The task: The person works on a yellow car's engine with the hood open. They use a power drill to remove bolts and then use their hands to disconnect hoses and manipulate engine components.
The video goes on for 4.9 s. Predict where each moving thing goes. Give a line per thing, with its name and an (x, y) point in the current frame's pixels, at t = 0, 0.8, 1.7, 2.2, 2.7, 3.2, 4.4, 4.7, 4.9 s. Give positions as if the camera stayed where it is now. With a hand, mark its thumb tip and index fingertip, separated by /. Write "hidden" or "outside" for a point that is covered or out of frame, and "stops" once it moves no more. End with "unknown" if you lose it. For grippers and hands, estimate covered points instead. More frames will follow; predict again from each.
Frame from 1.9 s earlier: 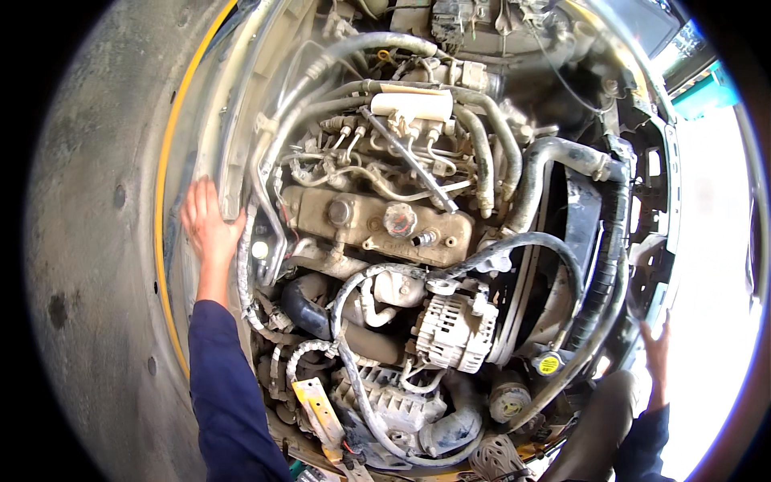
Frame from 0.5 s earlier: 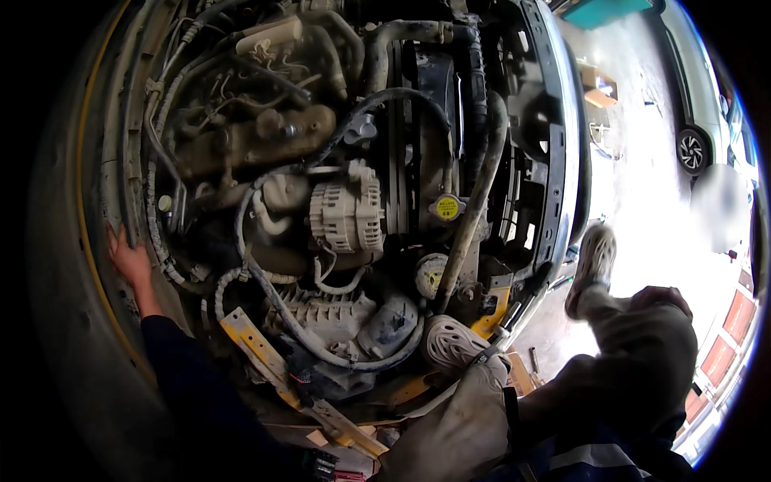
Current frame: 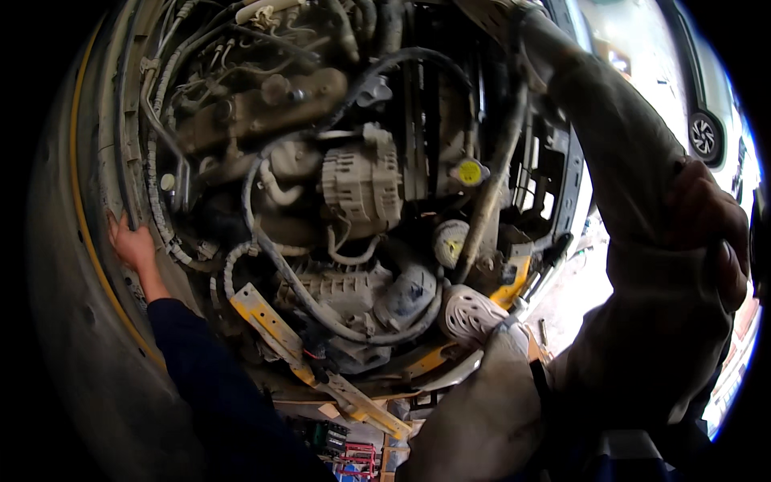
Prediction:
bent metal A/C pipes with white-capped valve: (163, 133) (163, 133) (163, 133) (163, 133) (163, 133) (163, 133) (177, 150) (175, 149) (171, 134)
left hand: (134, 226)/(122, 211) (124, 241)/(111, 226) (131, 231)/(117, 217) (141, 240)/(126, 225) (181, 226)/(195, 227) (172, 233)/(195, 218) (172, 220)/(190, 214) (172, 217)/(182, 213) (162, 215)/(174, 210)
right hand: (631, 108)/(598, 75) (707, 163)/(673, 124) (563, 109)/(558, 88) outside (311, 49)/(315, 48) (324, 108)/(330, 98) (290, 183)/(295, 177) (292, 194)/(298, 187) (288, 186)/(292, 183)

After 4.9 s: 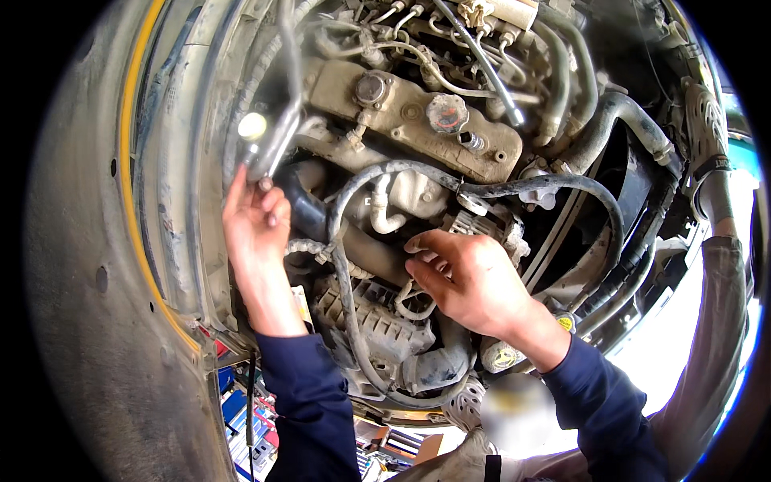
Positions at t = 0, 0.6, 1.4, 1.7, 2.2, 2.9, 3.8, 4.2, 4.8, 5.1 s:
bent metal A/C pipes with white-capped valve: (294, 78) (422, 90) (341, 86) (312, 83) (296, 85) (298, 86) (302, 84) (320, 87) stops
left hand: (238, 171)/(257, 175) (383, 202)/(414, 221) (298, 194)/(316, 179) (266, 184)/(275, 177) (254, 173)/(261, 171) (246, 171)/(262, 177) (252, 177)/(267, 177) (281, 183)/(290, 182) (287, 187)/(297, 184) (287, 187)/(294, 189)
right hand: (420, 265)/(420, 255) (402, 153)/(428, 183) (409, 237)/(423, 234) (428, 251)/(438, 249) (446, 249)/(462, 253) stops

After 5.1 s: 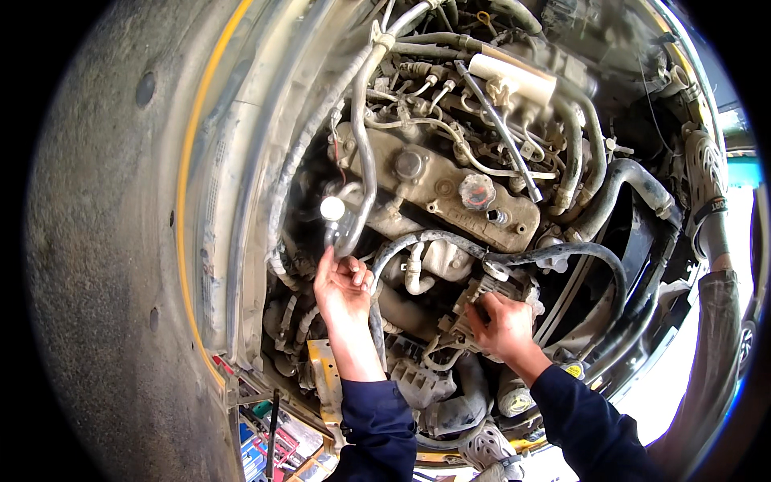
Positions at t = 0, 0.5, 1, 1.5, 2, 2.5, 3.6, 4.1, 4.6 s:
bent metal A/C pipes with white-capped valve: (365, 160) (366, 159) (363, 156) (355, 151) (366, 153) (389, 154) (475, 158) (482, 141) (438, 148)
grey tape-wrapped wiring harness: (311, 128) (311, 128) (311, 128) (311, 128) (311, 128) (311, 128) (311, 128) (323, 125) (341, 153)
left hand: (332, 250)/(339, 252) (332, 251)/(342, 256) (326, 250)/(336, 252) (313, 247)/(325, 242) (321, 245)/(346, 267) (350, 256)/(366, 272) (483, 310)/(487, 307) (315, 123)/(326, 116) (353, 131)/(357, 127)
right hand: (470, 308)/(486, 314) (470, 308)/(485, 312) (470, 307)/(486, 313) (470, 308)/(486, 314) (469, 308)/(485, 314) (467, 314)/(477, 313) (505, 109)/(492, 43) (500, 81)/(491, 14) (468, 81)/(463, 14)

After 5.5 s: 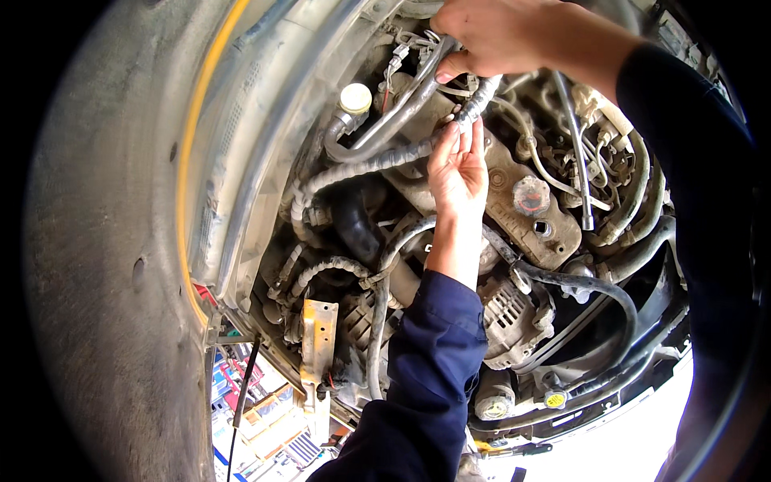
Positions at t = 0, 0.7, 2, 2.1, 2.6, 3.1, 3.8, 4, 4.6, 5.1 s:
bent metal A/C pipes with white-capped valve: (395, 118) (386, 119) (383, 123) (385, 122) (464, 152) (460, 167) (425, 165) stops
grey tape-wrapped wiring harness: (422, 147) (408, 149) (416, 150) (417, 150) (437, 102) (337, 130) stops
small metal fitting: hidden hidden hidden hidden hidden hidden (213, 221) (215, 209) (271, 282) (438, 366)
left hand: (447, 128)/(453, 122) (450, 123)/(453, 119) (446, 121)/(454, 119) (445, 120)/(452, 116) (423, 98)/(446, 88) (337, 257)/(347, 245) (219, 231)/(209, 225) (220, 209)/(210, 201) (284, 269)/(283, 267) (435, 366)/(440, 360)
right hand: (460, 69)/(490, 40) (444, 83)/(463, 60) (444, 78)/(459, 54) (452, 73)/(466, 44) (533, 81)/(531, 38) (491, 108)/(542, 78) (503, 269)/(528, 238) (519, 312)/(536, 297) (489, 333)/(490, 327) (440, 377)/(444, 364)

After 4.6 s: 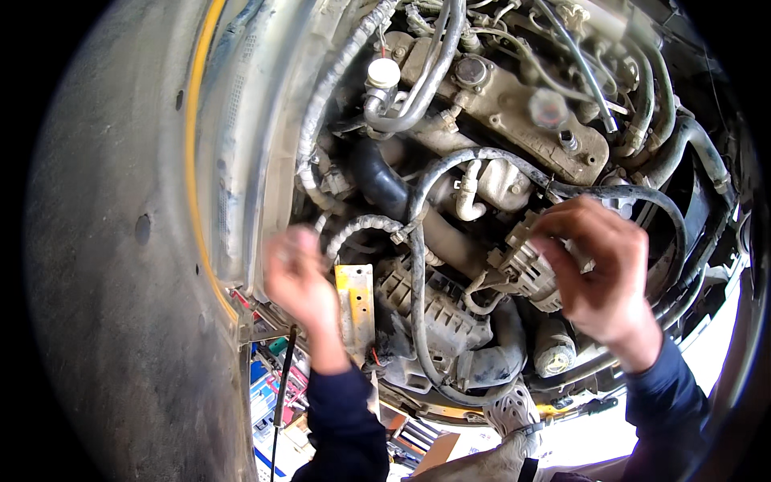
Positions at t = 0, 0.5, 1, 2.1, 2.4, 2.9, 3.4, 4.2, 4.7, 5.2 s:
small metal fitting: (289, 251) (490, 310) (501, 312) hidden hidden hidden hidden hidden hidden hidden
left hand: (302, 233)/(300, 232) (486, 312)/(490, 303) (489, 312)/(498, 306) (450, 389)/(463, 380) (436, 354)/(464, 347) (425, 349)/(465, 346) (378, 351)/(411, 353) (423, 310)/(397, 319) (416, 308)/(400, 308) (411, 307)/(393, 297)
right hand: (542, 239)/(543, 227) (495, 320)/(496, 306) (514, 298)/(520, 314) (473, 403)/(464, 392) (456, 377)/(449, 368) (461, 377)/(441, 370) (417, 402)/(417, 396) (647, 288)/(641, 291) (655, 352)/(647, 366) (650, 349)/(644, 360)

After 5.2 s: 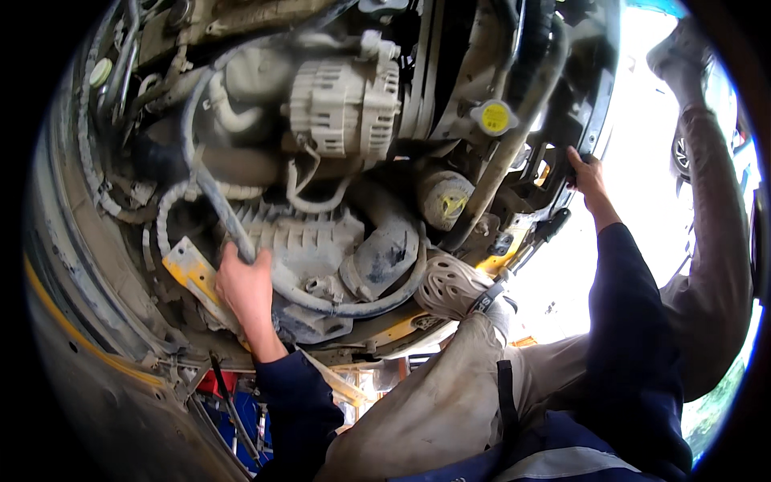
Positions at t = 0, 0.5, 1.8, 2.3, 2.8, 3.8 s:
left hand: (261, 250)/(243, 253) (255, 258)/(241, 252) (253, 261)/(235, 260) (310, 294)/(287, 309) (410, 342)/(369, 356) (402, 328)/(378, 342)
right hand: (568, 147)/(569, 162) (560, 152)/(565, 168) (563, 152)/(568, 168) (561, 147)/(561, 160) (558, 133)/(564, 146) (569, 128)/(568, 140)

